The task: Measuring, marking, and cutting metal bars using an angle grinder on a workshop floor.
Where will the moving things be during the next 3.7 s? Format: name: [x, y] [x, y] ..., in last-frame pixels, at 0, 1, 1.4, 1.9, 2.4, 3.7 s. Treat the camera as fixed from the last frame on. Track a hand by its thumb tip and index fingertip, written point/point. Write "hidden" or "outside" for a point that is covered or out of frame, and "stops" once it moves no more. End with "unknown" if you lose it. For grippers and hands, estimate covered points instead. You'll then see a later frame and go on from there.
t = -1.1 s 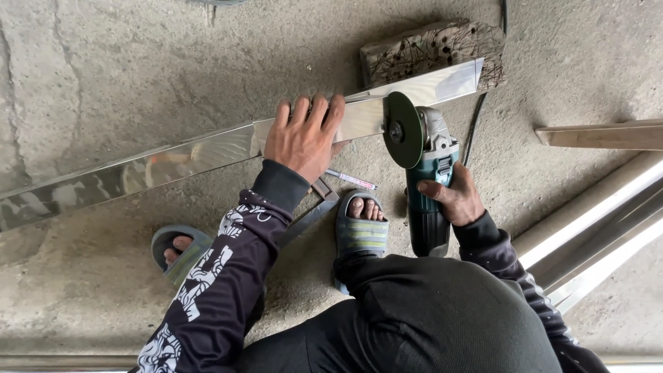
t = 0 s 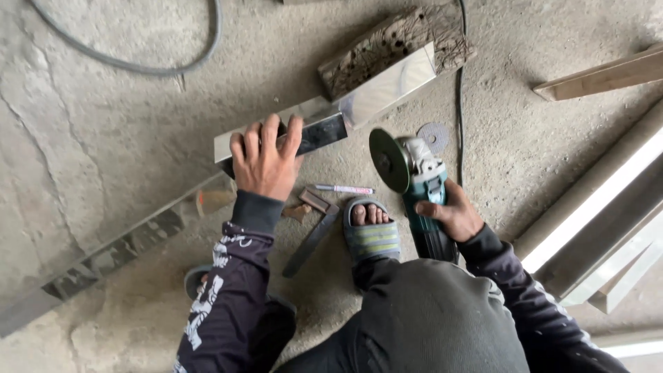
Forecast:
teal angle grinder: [421, 192] [400, 169] [411, 189] [411, 182] [473, 181] [504, 161]
short shiny metal piece: [282, 137] [285, 155] [282, 156] [265, 151] [260, 121] [343, 2]
left hand: [309, 146]/[294, 119] [289, 150]/[293, 131] [289, 147]/[289, 131] [301, 158]/[287, 129] [285, 133]/[264, 92] [338, 32]/outside
right hand: [404, 210]/[414, 194] [396, 191]/[403, 175] [391, 218]/[408, 199] [399, 203]/[414, 183] [503, 172]/[456, 177] [490, 199]/[517, 175]

